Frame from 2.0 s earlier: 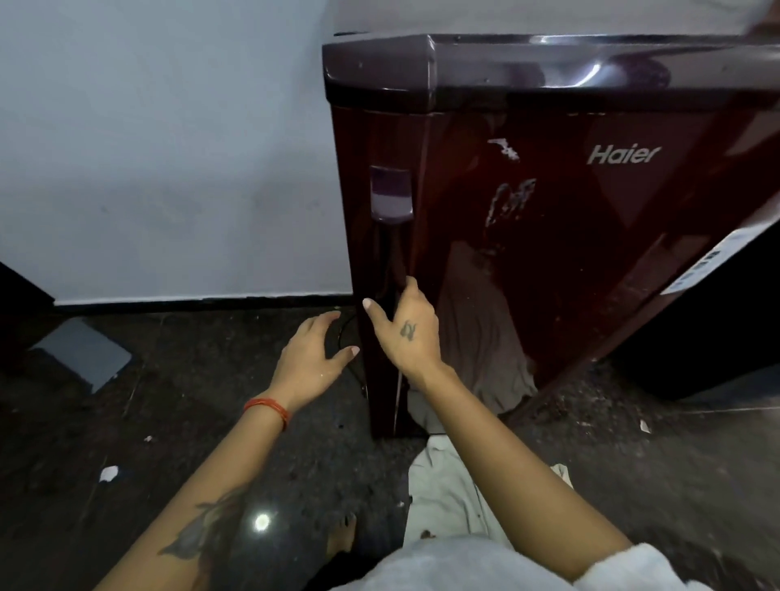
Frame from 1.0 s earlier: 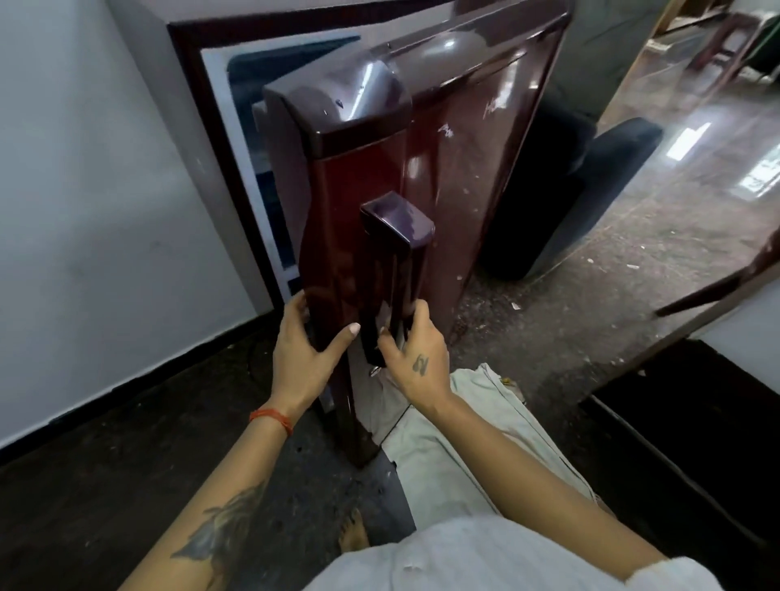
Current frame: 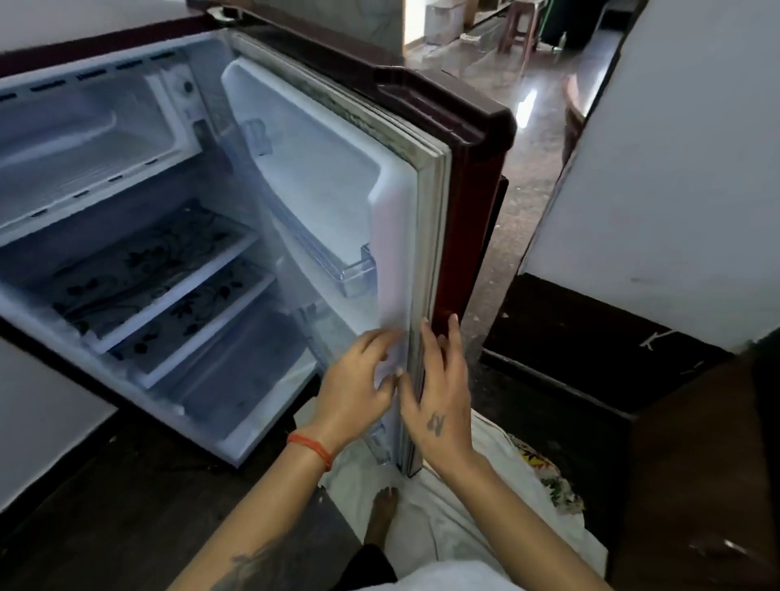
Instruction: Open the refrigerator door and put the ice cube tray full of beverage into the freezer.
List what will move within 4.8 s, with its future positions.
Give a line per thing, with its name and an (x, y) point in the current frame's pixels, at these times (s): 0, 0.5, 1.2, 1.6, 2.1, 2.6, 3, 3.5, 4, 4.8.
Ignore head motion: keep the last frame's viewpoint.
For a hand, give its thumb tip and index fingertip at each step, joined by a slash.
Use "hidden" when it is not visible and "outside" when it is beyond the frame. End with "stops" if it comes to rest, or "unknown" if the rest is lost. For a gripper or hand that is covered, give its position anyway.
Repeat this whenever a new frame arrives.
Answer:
maroon refrigerator door: (360, 232) (379, 201) (368, 180) (364, 179) (408, 206) stops
left hand: (391, 366)/(401, 325) (421, 251)/(416, 190) (462, 189)/(468, 132) (470, 187)/(473, 137) (511, 354)/(522, 335) (635, 524)/(680, 498) outside outside outside outside
right hand: (403, 368)/(425, 315) (449, 283)/(485, 243) (483, 194)/(505, 168) (494, 186)/(504, 173) (554, 346)/(573, 335) outside/(763, 587) outside unknown

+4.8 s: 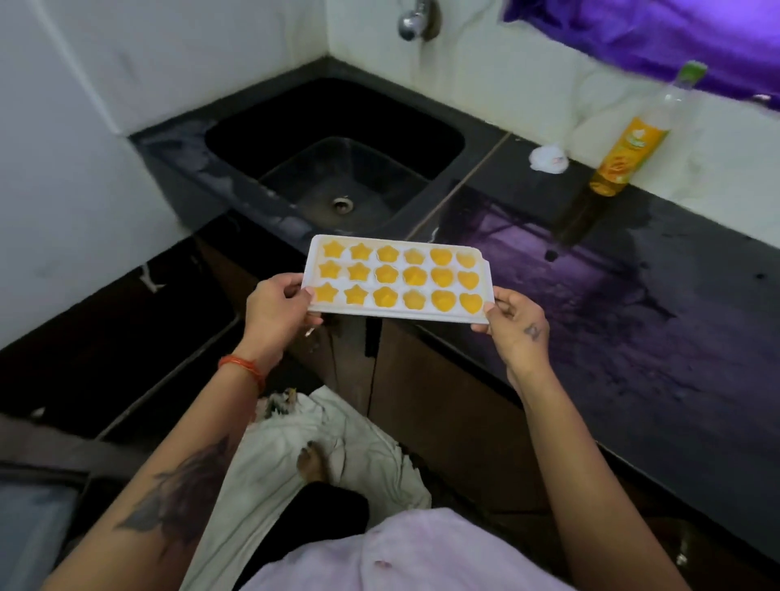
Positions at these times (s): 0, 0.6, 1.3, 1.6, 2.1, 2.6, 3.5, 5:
white ice cube tray: (399, 279) (123, 413) outside outside hidden hidden hidden hidden
left hand: (307, 285)/(308, 277) outside outside unknown
right hand: (488, 303)/(485, 286) (248, 380)/(241, 357) outside outside unknown

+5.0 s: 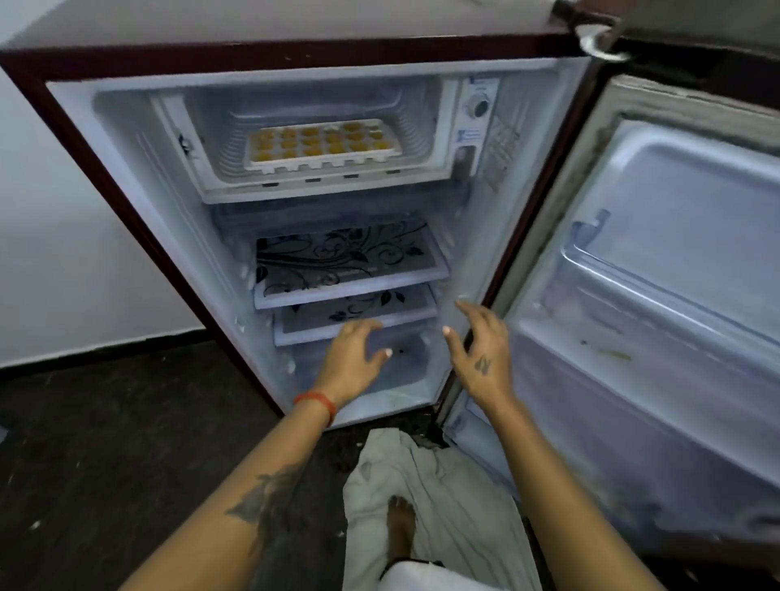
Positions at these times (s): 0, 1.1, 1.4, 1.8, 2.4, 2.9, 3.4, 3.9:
maroon refrigerator door: (646, 317) (690, 341) (691, 367) (674, 440) (460, 440) (380, 352) (335, 269) (259, 237)
left hand: (388, 348)/(381, 325) outside/(763, 431) outside outside outside (233, 564)/(104, 505) (183, 423)/(108, 356) (194, 364)/(156, 311)
right hand: (446, 328)/(454, 307) outside outside outside outside outside/(305, 501) (138, 385)/(171, 329) (146, 315)/(177, 272)

